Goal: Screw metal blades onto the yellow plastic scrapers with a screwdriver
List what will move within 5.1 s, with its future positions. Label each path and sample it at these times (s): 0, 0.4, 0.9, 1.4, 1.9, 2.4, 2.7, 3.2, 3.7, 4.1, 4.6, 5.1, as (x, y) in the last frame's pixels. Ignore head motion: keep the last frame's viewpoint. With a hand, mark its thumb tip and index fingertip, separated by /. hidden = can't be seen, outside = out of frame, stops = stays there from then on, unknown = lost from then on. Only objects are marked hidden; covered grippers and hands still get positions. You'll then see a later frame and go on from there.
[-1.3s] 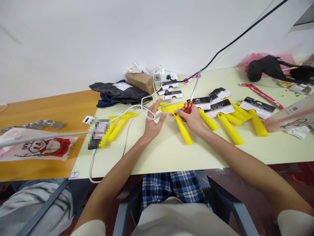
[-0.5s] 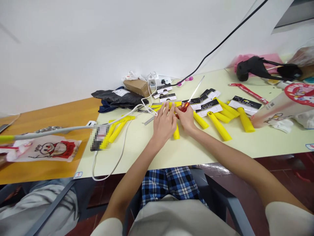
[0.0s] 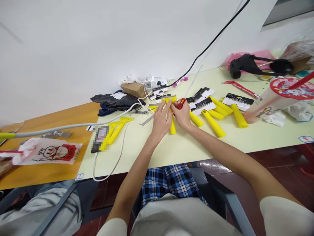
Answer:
red-handled screwdriver: (178, 101) (176, 99) (180, 98) (180, 99) (180, 99) (180, 99) (180, 98) (167, 99) (165, 95) (175, 96) (170, 99) (170, 99)
yellow plastic scraper: (171, 116) (162, 114) (154, 116) (154, 119) (154, 119) (154, 119) (154, 119) (145, 115) (149, 117) (153, 120) stops
left hand: (170, 111)/(172, 101) (163, 106)/(158, 103) (155, 112)/(152, 104) (156, 114)/(153, 107) (157, 113)/(153, 110) (157, 113)/(153, 111) (157, 113)/(153, 111) (145, 107)/(142, 108) (150, 109)/(148, 110) (156, 112)/(153, 111) stops

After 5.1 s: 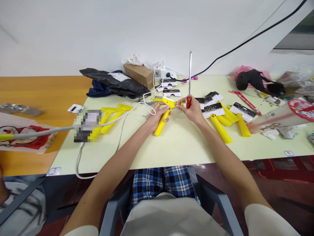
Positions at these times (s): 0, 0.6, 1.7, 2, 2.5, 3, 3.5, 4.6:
red-handled screwdriver: (189, 95) (190, 94) (190, 95) (191, 95) (197, 64) (191, 67) (186, 72) (181, 76)
left hand: (172, 108)/(167, 105) (172, 108)/(167, 106) (174, 110)/(168, 107) (172, 108)/(166, 105) (163, 102)/(157, 102) (167, 103)/(160, 103) stops
right hand: (176, 105)/(187, 103) (177, 105)/(189, 103) (176, 110)/(189, 106) (176, 104)/(188, 105) (197, 64)/(203, 54) (191, 50)/(192, 41) (186, 58)/(183, 47) (179, 70)/(174, 48)

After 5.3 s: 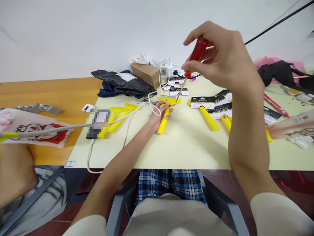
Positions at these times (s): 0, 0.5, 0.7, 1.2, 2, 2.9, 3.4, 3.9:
right hand: (187, 67)/(183, 51) (186, 68)/(183, 49) (188, 71)/(186, 48) (186, 66)/(189, 50) (185, 69)/(180, 39) (186, 69)/(179, 43) (184, 72)/(183, 49) (183, 72)/(180, 52)

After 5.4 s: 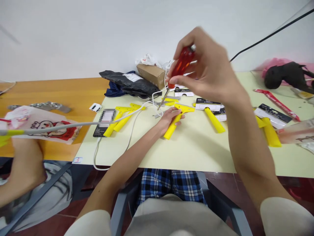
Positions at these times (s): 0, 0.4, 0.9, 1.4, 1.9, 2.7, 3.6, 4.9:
red-handled screwdriver: (171, 85) (157, 94) (165, 88) (198, 72) (198, 75) (196, 77) (206, 71) (201, 76)
right hand: (173, 86)/(179, 63) (154, 95)/(159, 84) (164, 88)/(168, 74) (200, 70)/(210, 48) (198, 74)/(204, 51) (195, 75)/(201, 54) (207, 59)/(218, 42) (201, 69)/(210, 52)

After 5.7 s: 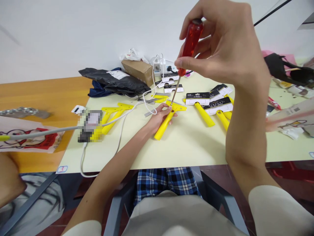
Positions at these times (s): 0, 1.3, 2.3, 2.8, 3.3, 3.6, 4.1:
red-handled screwdriver: (182, 71) (176, 74) (174, 76) (175, 76) (175, 77) (177, 76) (172, 77)
right hand: (178, 67)/(182, 43) (179, 69)/(162, 42) (169, 72)/(169, 56) (174, 69)/(164, 54) (171, 71)/(169, 55) (172, 73)/(172, 55) (173, 75)/(166, 54)

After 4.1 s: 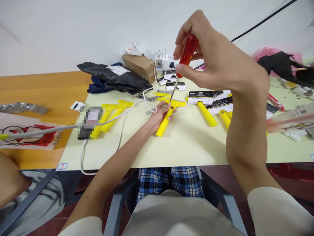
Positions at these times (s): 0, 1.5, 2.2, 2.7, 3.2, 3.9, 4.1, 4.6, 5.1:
red-handled screwdriver: (179, 74) (191, 64) (178, 70) hidden hidden (186, 73) (189, 72) (191, 74) (271, 14)
yellow plastic scraper: (167, 115) (169, 117) (166, 112) (168, 113) (158, 111) (172, 106) (174, 106) (178, 108) (227, 41)
metal blade: hidden hidden hidden (174, 94) (173, 89) (173, 82) (175, 82) (174, 82) (244, 5)
left hand: (174, 105)/(168, 105) (178, 112)/(169, 103) (173, 106)/(164, 101) (169, 109)/(164, 104) (161, 104)/(170, 98) (170, 104)/(178, 104) (172, 104)/(180, 103) (178, 110)/(183, 103) (183, 89)/(180, 80)
right hand: (180, 73)/(174, 49) (184, 52)/(194, 31) (171, 77)/(174, 46) unknown

